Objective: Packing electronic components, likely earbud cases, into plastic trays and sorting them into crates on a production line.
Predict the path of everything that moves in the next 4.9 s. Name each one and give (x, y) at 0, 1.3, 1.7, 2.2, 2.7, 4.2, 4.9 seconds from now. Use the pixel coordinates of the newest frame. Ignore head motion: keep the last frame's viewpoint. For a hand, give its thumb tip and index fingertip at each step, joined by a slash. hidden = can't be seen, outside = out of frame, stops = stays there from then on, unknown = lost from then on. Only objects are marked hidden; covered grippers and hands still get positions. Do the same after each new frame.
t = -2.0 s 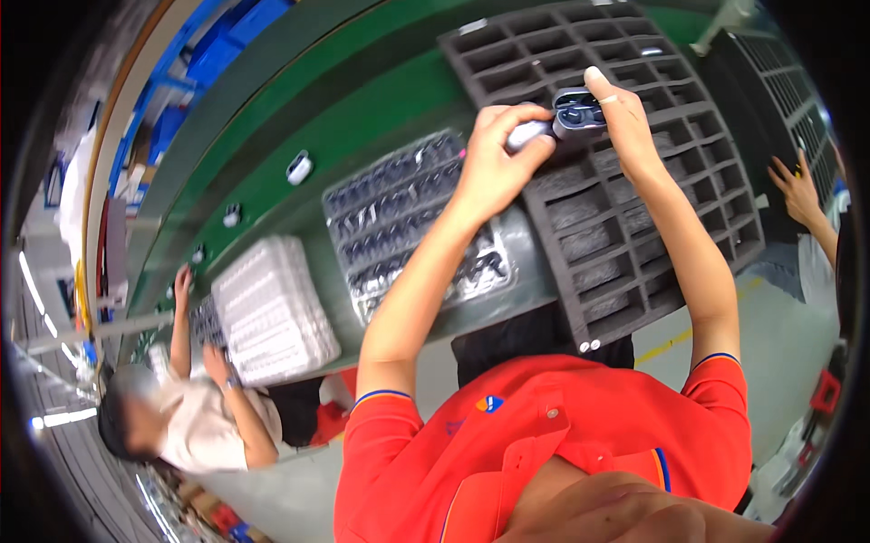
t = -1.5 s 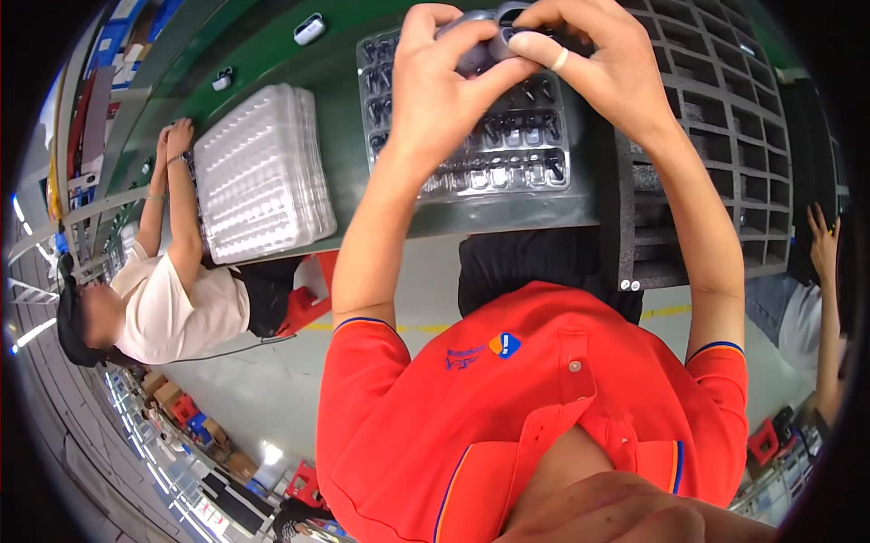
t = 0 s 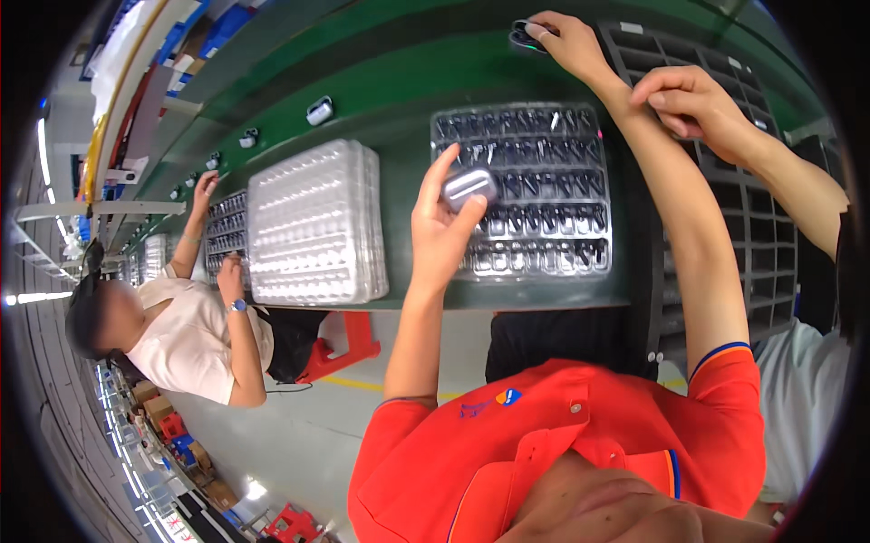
gray earbud case: (527, 37) (466, 56) stops
gray earbud case: (469, 190) (491, 169) (442, 96) (415, 61) hidden (321, 102) (321, 102)
gray earbud case: hidden hidden hidden hidden hidden (774, 128) (668, 156)
gray earbud case: hidden hidden hidden hidden hidden (748, 95) (622, 187)
left hand: (481, 198)/(457, 150) (513, 183)/(494, 126) (471, 111)/(453, 64) (426, 69)/(407, 54) (432, 19)/(417, 4) (744, 74)/(749, 93) (632, 174)/(616, 133)
right hand: (529, 28)/(531, 23) (516, 167)/(514, 144) (550, 123)/(558, 110) (577, 260)/(576, 243) (566, 328)/(563, 310) (780, 127)/(772, 133) (669, 139)/(663, 140)

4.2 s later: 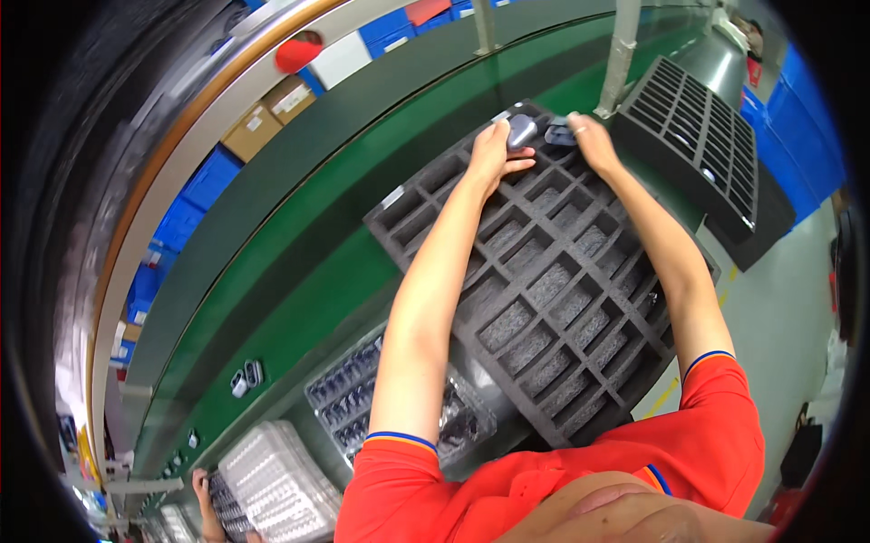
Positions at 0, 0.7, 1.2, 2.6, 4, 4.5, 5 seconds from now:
gray earbud case: (560, 132) (413, 392) (410, 434) (332, 267) (220, 369) stops
gray earbud case: (519, 130) (436, 381) (439, 414) (511, 437) (503, 404) (455, 429) (436, 481)
left hand: (502, 116)/(521, 125) (435, 362)/(411, 329) (466, 384)/(452, 377) (503, 431)/(501, 392) (515, 401)/(466, 357) (495, 428)/(453, 397) (470, 469)/(431, 443)
right hand: (570, 115)/(570, 126) (441, 311)/(445, 307) (444, 368)/(437, 349) (334, 232)/(346, 213) (520, 384)/(490, 383) (486, 398)/(466, 394) (443, 472)/(433, 456)

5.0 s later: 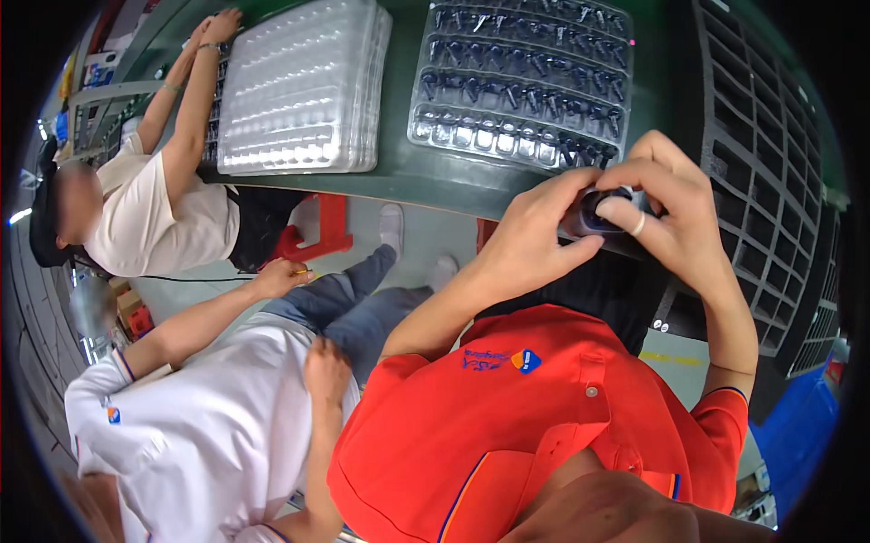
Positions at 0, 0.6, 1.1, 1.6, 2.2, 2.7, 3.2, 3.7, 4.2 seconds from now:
gray earbud case: (602, 213) (414, 182) (345, 116) (396, 15) outside outside stops
gray earbud case: hidden hidden hidden hidden hidden (810, 122) (791, 114) (759, 104) (596, 111)
left hand: (596, 236)/(596, 169) (415, 206)/(382, 149) (335, 137)/(291, 100) outside outside (710, 70)/(725, 57) (744, 129)/(741, 104) (767, 105)/(759, 74) (591, 146)/(581, 61)
right hand: (606, 211)/(614, 184) (421, 127)/(424, 115) (473, 102)/(449, 82) (448, 125)/(446, 112) (773, 93)/(776, 76) (799, 135)/(801, 121) (793, 132)/(787, 119) (782, 93)/(764, 86) (614, 122)/(617, 94)

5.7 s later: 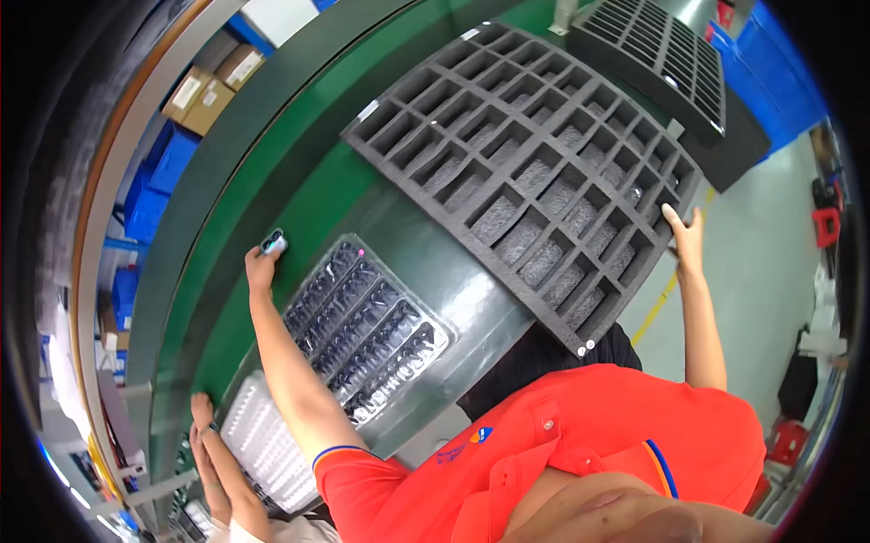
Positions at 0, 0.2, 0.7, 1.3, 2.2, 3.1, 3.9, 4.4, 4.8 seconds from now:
black foam grid tray: (530, 176) (556, 173) (608, 113) outside (67, 116) (67, 116) hidden hidden hidden
black foam grid tray: (655, 57) (655, 57) (655, 57) (655, 57) (623, 90) (610, 130) (597, 188) (572, 165) (554, 156)
gray earbud case: hidden hidden hidden hidden hidden (667, 193) (667, 193) (667, 193) (591, 197)
left hand: (282, 243)/(262, 238) (355, 214)/(340, 202) (570, 332)/(490, 280) unknown
right hand: (672, 207)/(683, 203) (675, 220)/(665, 211) (706, 221)/(682, 199) unknown

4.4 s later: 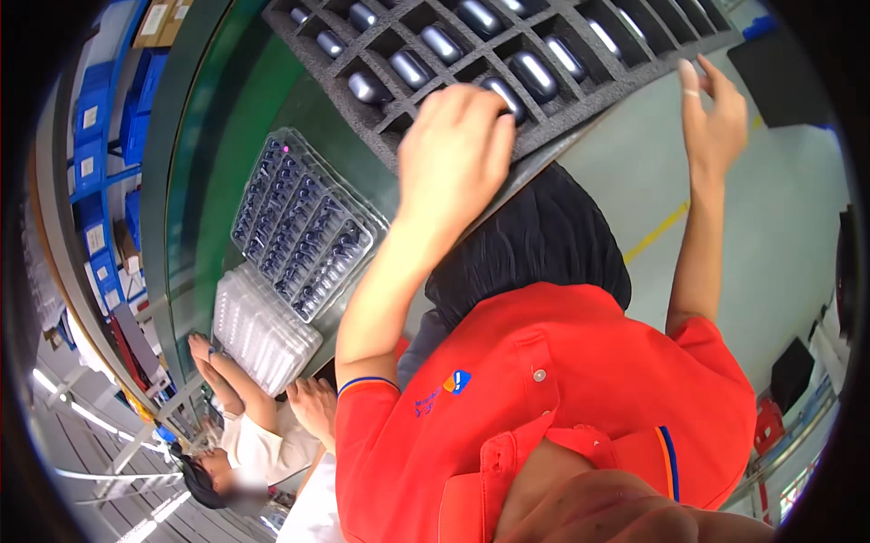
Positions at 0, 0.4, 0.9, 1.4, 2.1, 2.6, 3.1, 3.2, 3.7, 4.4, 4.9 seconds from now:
black foam grid tray: (489, 48) (475, 35) stops
gray earbud case: (534, 75) (537, 89) (446, 126) (289, 223) (235, 282) (247, 170) (192, 254) (192, 254) (192, 254) hidden hidden
gray earbud case: (367, 88) (367, 88) (367, 88) (367, 88) (367, 88) (367, 88) (366, 100) (373, 101) (303, 216) (249, 186) (236, 179)
left hand: (504, 120)/(498, 107) (516, 109)/(500, 61) (528, 107)/(506, 34) (355, 192)/(313, 178) (290, 237)/(255, 217) (250, 171)/(247, 161) (310, 114)/(300, 87) (340, 125)/(327, 98) (353, 201)/(307, 149) (217, 236)/(197, 228) (243, 176)/(235, 168)
right hand: (683, 66)/(701, 61) (565, 67)/(525, 57) (551, 91)/(510, 49) (379, 159)/(375, 111) (251, 196)/(252, 188) (321, 282)/(306, 278) (390, 90)/(360, 72) (401, 96)/(366, 77) (315, 166)/(311, 140) (301, 266)/(291, 256) (323, 289)/(300, 279)

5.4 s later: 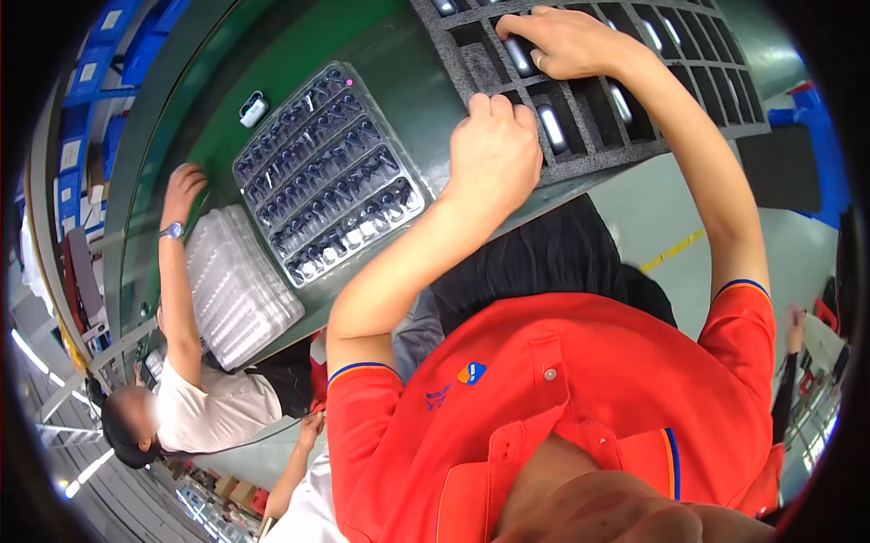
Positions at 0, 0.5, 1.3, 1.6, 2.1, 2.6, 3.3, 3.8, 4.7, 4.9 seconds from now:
gray earbud case: (519, 54) (492, 83) (240, 192) (253, 151) (272, 102) stops
gray earbud case: (510, 142) (510, 142) (510, 142) (510, 142) (510, 142) (501, 153) (516, 121) (417, 197) (221, 131) (231, 116)
left hand: (530, 144)/(517, 129) (518, 114)/(448, 59) (244, 175)/(223, 163) (259, 94)/(254, 90) (262, 85)/(244, 74) (528, 159)/(505, 117) (527, 148)/(478, 85) (451, 202)/(402, 154) (227, 141)/(205, 121) (234, 117)/(225, 111)
right hand: (529, 54)/(509, 40) (506, 108)/(497, 81) (392, 184)/(383, 169) (361, 233)/(354, 220) (538, 123)/(522, 114) (522, 141)/(515, 119) (518, 100)/(520, 102) (439, 194)/(433, 170) (364, 198)/(358, 184) (377, 213)/(369, 202)

